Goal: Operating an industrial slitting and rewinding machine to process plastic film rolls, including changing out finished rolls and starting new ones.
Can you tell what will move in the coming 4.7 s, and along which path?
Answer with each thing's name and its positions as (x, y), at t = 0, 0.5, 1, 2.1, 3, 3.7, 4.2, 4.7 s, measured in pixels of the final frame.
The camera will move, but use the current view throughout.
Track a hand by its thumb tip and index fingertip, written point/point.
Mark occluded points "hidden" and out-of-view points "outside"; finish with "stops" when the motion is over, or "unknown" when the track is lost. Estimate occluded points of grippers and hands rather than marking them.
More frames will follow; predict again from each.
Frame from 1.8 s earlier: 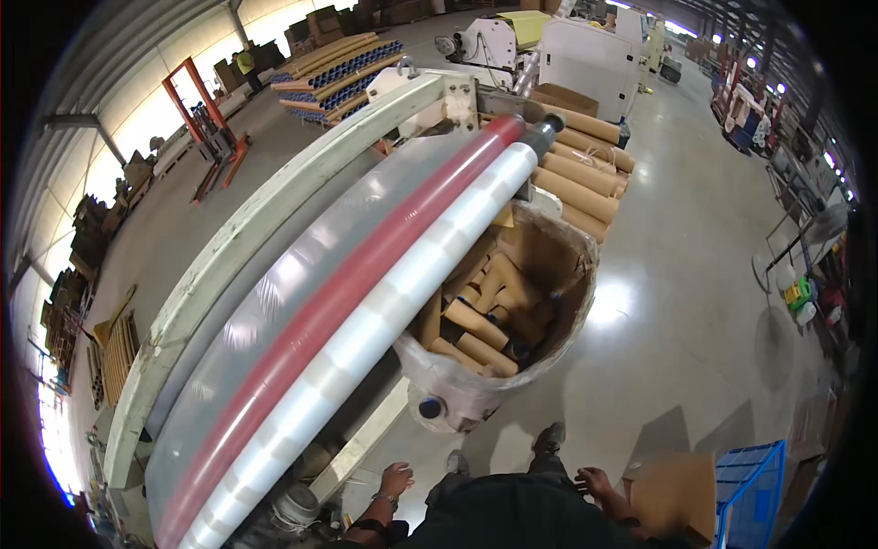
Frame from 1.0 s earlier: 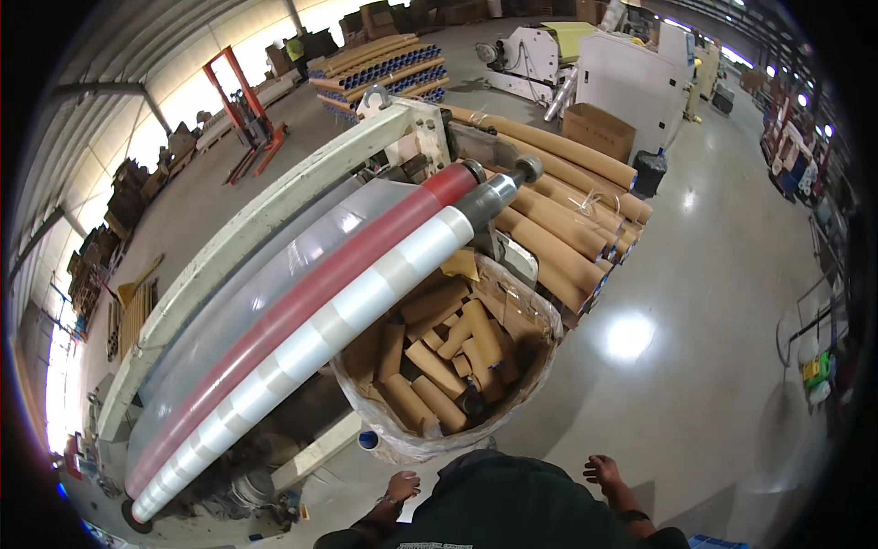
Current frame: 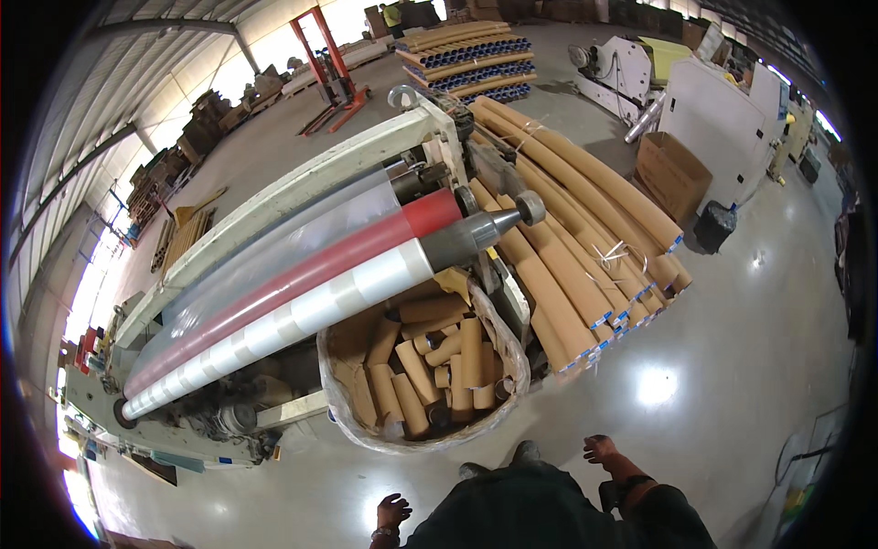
left hand: (406, 502)/(403, 495) (403, 516)/(399, 509) (421, 523)/(422, 518) (440, 527)/(432, 521) (428, 542)/(424, 538) outside outside outside
right hand: (586, 438)/(586, 441) (570, 439)/(569, 442) (579, 446)/(580, 452) (575, 436)/(575, 438) (555, 445)/(556, 446) (405, 471)/(410, 470) (352, 460)/(358, 459) (315, 458)/(322, 459)

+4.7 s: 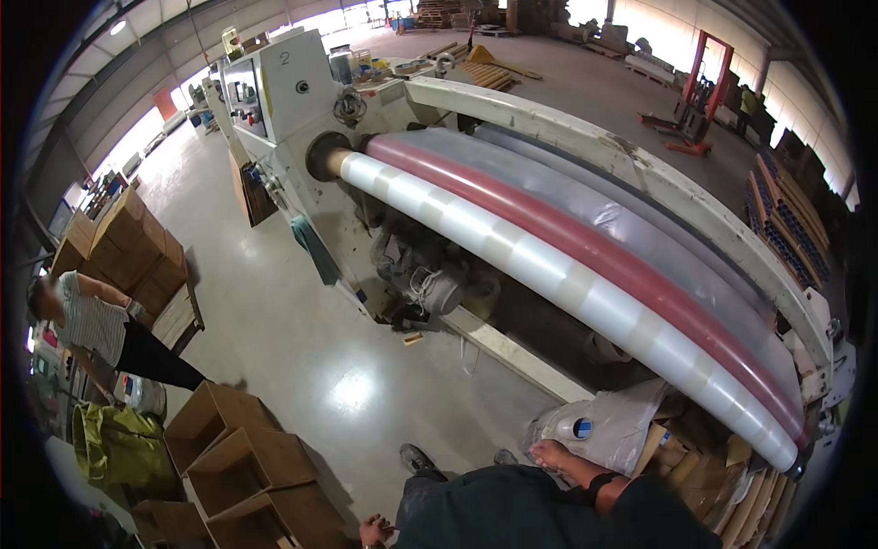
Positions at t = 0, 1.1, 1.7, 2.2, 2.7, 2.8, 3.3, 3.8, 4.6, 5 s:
left hand: (387, 522)/(385, 516) (290, 409)/(293, 409) (288, 349)/(291, 348) (290, 310)/(294, 306) (282, 316)/(283, 316) (285, 325)/(289, 319) (301, 297)/(307, 295) (304, 288)/(301, 292) (294, 314)/(302, 309) (292, 318)/(298, 316)
right hand: (531, 451)/(530, 454) (437, 401)/(441, 408) (431, 378)/(431, 387) (383, 398)/(386, 402) (380, 388)/(382, 394) (383, 399)/(386, 402) (373, 408)/(372, 412) (363, 409)/(358, 415) (371, 410)/(374, 417) (373, 410)/(378, 416)

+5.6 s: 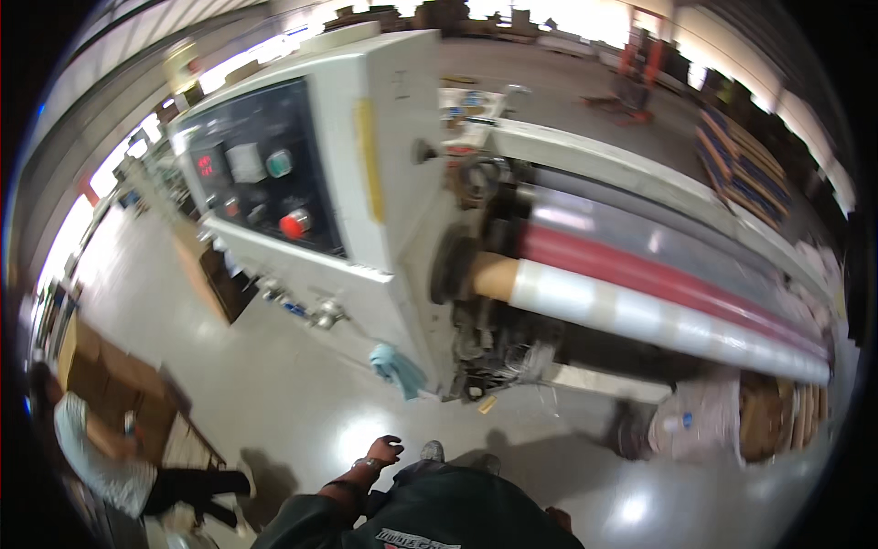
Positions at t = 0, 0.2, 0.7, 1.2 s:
left hand: (401, 454)/(402, 448) (393, 455)/(393, 449) (333, 441)/(334, 441) (269, 321)/(263, 303)
right hand: (541, 515)/(547, 512) (542, 514)/(545, 508) (537, 480)/(530, 484) (482, 458)/(483, 452)

